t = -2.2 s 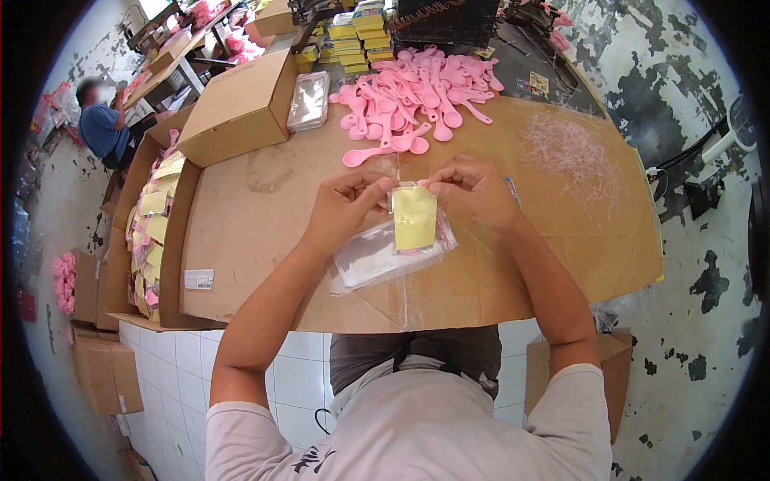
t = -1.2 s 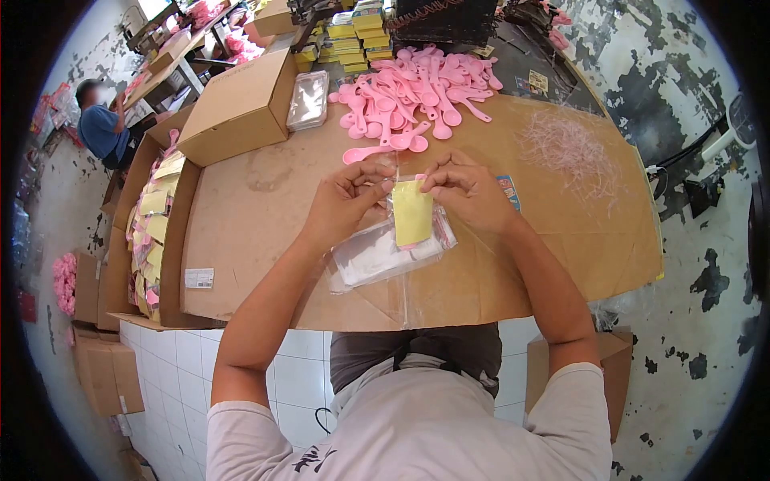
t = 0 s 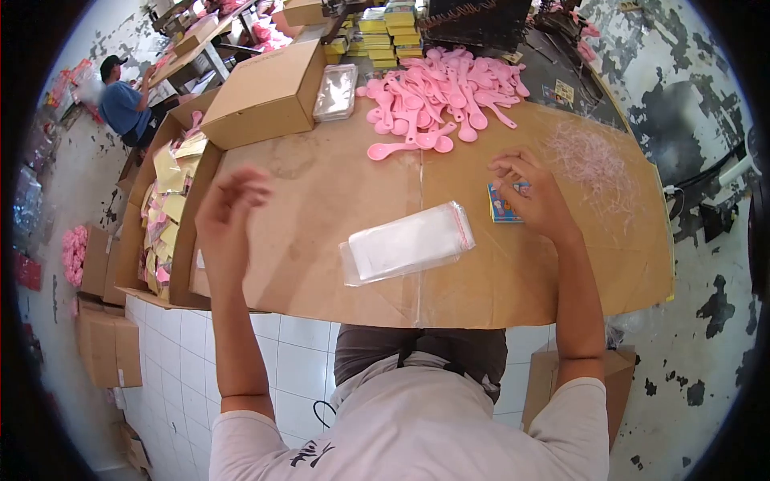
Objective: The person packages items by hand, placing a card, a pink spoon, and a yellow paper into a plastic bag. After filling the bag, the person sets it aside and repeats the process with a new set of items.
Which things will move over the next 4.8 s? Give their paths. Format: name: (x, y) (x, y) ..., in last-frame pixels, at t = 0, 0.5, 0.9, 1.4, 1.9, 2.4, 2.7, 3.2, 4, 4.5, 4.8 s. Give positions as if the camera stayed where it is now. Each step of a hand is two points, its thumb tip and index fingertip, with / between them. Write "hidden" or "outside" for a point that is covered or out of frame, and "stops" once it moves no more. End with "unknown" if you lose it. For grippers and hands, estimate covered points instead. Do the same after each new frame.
clear plastic bag: (407, 240) (407, 240) (407, 240) (411, 233) (407, 220) (408, 201) (414, 221) (419, 229) (414, 213) (413, 221) (415, 232)
blue picture card with yellow back: (509, 202) (509, 202) (512, 203) (476, 203) (449, 237) (463, 204) (479, 178) (454, 201) (413, 210) (413, 218) (410, 239)
pink plastic spoon: (437, 135) (437, 135) (437, 135) (437, 135) (437, 135) (437, 135) (437, 135) (437, 135) (435, 140) (464, 174) (452, 194)
left hand: (248, 191)/(251, 169) (490, 413)/(522, 402) (418, 218)/(417, 202) (424, 211)/(419, 204) (415, 187)/(412, 186) (409, 167)/(406, 145) (424, 185)/(419, 160) (436, 208)/(437, 178) (421, 186)/(423, 171) (426, 187)/(432, 175) (433, 201)/(440, 201)
right hand: (501, 184)/(496, 169) (505, 180)/(502, 167) (512, 197)/(513, 187) (479, 191)/(475, 187) (456, 228)/(451, 222) (468, 197)/(465, 190) (488, 170)/(486, 163) (469, 183)/(467, 169) (446, 144)/(432, 133) (475, 177)/(464, 161) (466, 188)/(451, 176)

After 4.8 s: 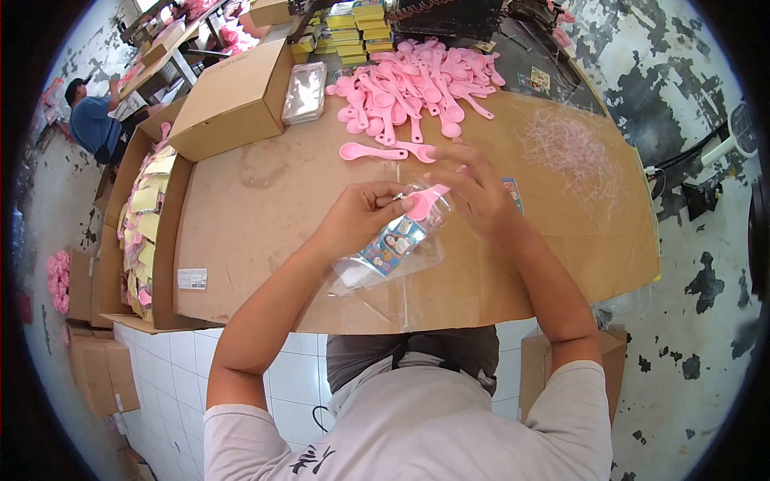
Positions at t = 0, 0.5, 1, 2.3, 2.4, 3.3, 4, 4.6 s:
clear plastic bag: (397, 237) (397, 244) (420, 203) (401, 209) (402, 209) (420, 212) stops
blue picture card with yellow back: (392, 244) (391, 255) (438, 203) (402, 216) (402, 215) (420, 212) stops
pink plastic spoon: (433, 195) (403, 239) hidden (401, 219) (403, 219) (419, 217) stops
left hand: (414, 203)/(420, 201) (416, 212)/(429, 204) (408, 206)/(411, 157) (393, 182)/(398, 156) (389, 179)/(393, 154) (402, 187)/(410, 179) (395, 181)/(406, 178) (400, 188)/(409, 171)
right hand: (448, 187)/(431, 176) (436, 214)/(419, 199) (444, 166)/(442, 154) (568, 141)/(562, 128) (583, 144)/(581, 120) (440, 181)/(432, 176) (444, 188)/(437, 184) (437, 205)/(425, 172)

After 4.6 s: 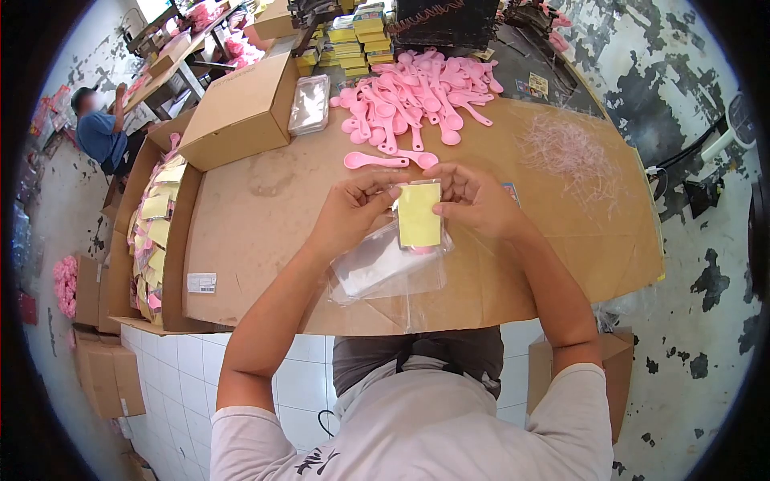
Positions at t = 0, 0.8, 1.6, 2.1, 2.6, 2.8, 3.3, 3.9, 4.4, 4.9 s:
clear plastic bag: hidden (391, 250) (389, 226) (395, 239) (394, 240) (395, 240) (393, 230) (406, 241) (402, 237) (391, 257)
blue picture card with yellow back: (508, 195) (494, 201) (431, 237) (449, 186) (419, 207) (401, 234) (394, 224) (409, 239) (411, 236) (395, 266)
pink plastic spoon: (414, 156) (414, 156) (414, 156) (414, 156) (414, 156) (414, 156) (426, 157) (438, 182) (406, 235) (387, 260)
left hand: (400, 193)/(408, 177) (294, 186)/(297, 169) (395, 201)/(393, 184) (406, 201)/(396, 168) (417, 221)/(416, 182) (407, 210)/(402, 176) (401, 200)/(399, 174) (418, 219)/(420, 190) (416, 209)/(418, 180) (416, 229)/(425, 194)
right hand: (435, 209)/(424, 178) (505, 200)/(501, 180) (445, 230)/(439, 221) (462, 182)/(459, 164) (430, 194)/(428, 183) (416, 186)/(414, 184) (430, 171)/(418, 142) (438, 178)/(449, 136) (430, 189)/(426, 175) (432, 241)/(418, 240)

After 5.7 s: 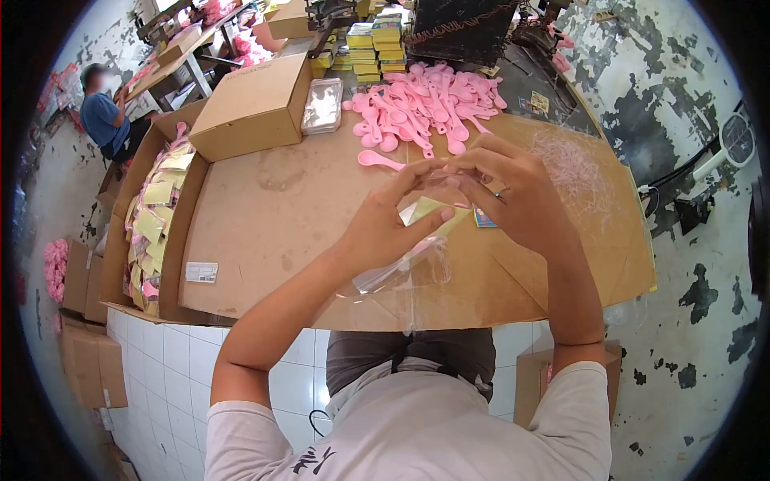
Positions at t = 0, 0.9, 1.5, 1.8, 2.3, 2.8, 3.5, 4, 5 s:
clear plastic bag: (431, 212) (415, 222) (405, 215) (409, 217) (412, 233) (412, 228) (430, 221) (432, 223) (428, 213)
blue picture card with yellow back: (433, 216) (415, 232) (404, 222) (409, 223) (412, 236) (412, 231) (430, 223) (431, 224) (428, 213)
pink plastic spoon: hidden hidden (410, 216) (416, 215) (416, 235) (418, 226) (435, 220) (434, 223) (435, 216)
left hand: (447, 213)/(442, 165) (421, 204)/(415, 169) (411, 182)/(417, 171) (409, 176)/(415, 177) (415, 188)/(417, 194) (418, 189)/(419, 191) (415, 197)/(419, 192) (406, 203)/(416, 193) (416, 193)/(420, 176)
right hand: (458, 182)/(457, 169) (428, 183)/(428, 164) (550, 164)/(546, 164) (535, 161)/(533, 136) (431, 204)/(427, 201) (435, 203)/(430, 200) (447, 195)/(442, 191) (454, 197)/(444, 192) (446, 206)/(436, 180)

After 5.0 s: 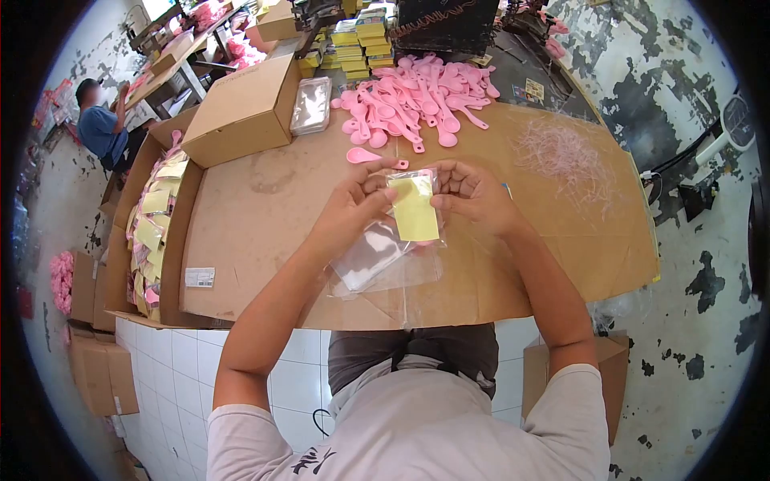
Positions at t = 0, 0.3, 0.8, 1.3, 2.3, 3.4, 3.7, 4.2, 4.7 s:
clear plastic bag: (415, 209) (352, 209) hidden hidden hidden hidden hidden hidden hidden
blue picture card with yellow back: (415, 209) (352, 206) hidden hidden hidden hidden hidden hidden hidden
pink plastic spoon: (422, 212) (363, 219) hidden hidden hidden hidden hidden hidden hidden
clear plastic bag: hidden (390, 240) (390, 240) (390, 240) (390, 217) (383, 238) (379, 228) (384, 209) (386, 234)
blue picture card with yellow back: (487, 200) (487, 200) (487, 200) (475, 194) (430, 237) (415, 234) (413, 231) (440, 218) (447, 194)
left hand: (400, 189)/(405, 171) (327, 206)/(329, 192) (355, 205)/(354, 189) (396, 216)/(390, 209) (388, 191)/(390, 177) (395, 204)/(396, 200) (375, 187)/(380, 182) (376, 180)/(381, 164) (400, 203)/(400, 183)
right hand: (433, 201)/(423, 174) (459, 204)/(452, 187) (488, 199)/(487, 182) (478, 190)/(476, 186) (437, 232)/(433, 222) (438, 233)/(430, 224) (436, 233)/(427, 223) (439, 221)/(432, 211) (457, 191)/(454, 173)

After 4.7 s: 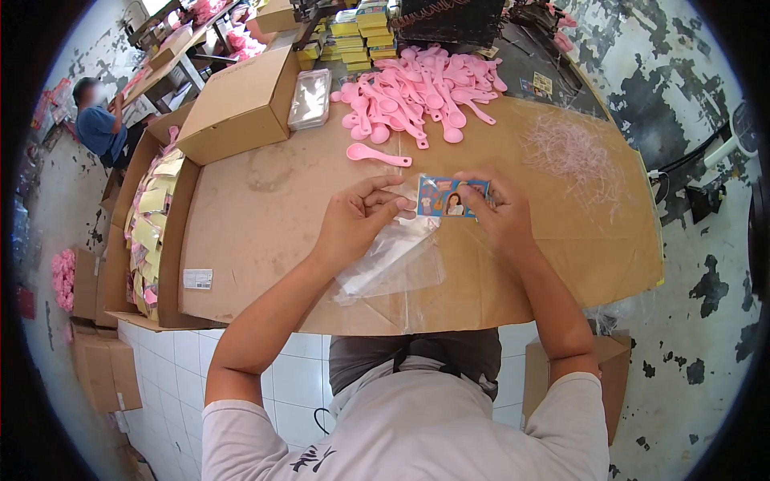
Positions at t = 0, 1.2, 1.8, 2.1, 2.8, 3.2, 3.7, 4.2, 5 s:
clear plastic bag: (387, 238) (394, 239) (399, 238) (403, 243) (393, 246) (419, 218) (401, 218) (401, 231) (405, 247)
blue picture card with yellow back: (452, 197) (400, 235) (402, 234) (405, 244) (396, 251) (437, 222) (403, 222) (404, 234) (409, 250)
pink plastic spoon: hidden hidden (448, 166) (435, 186) (390, 250) (426, 207) (417, 229) (410, 246) (406, 259)
left hand: (402, 205)/(402, 182) (409, 209)/(411, 181) (410, 212)/(414, 182) (413, 216)/(417, 191) (405, 207)/(415, 185) (404, 210)/(409, 170) (396, 184)/(406, 168) (397, 190)/(405, 167) (408, 211)/(413, 182)
right hand: (463, 192)/(460, 174) (448, 136)/(446, 126) (447, 155)/(456, 113) (434, 172)/(439, 132) (432, 186)/(422, 178) (444, 181)/(447, 169) (490, 175)/(487, 158) (491, 190)/(486, 173) (476, 148)/(480, 150)

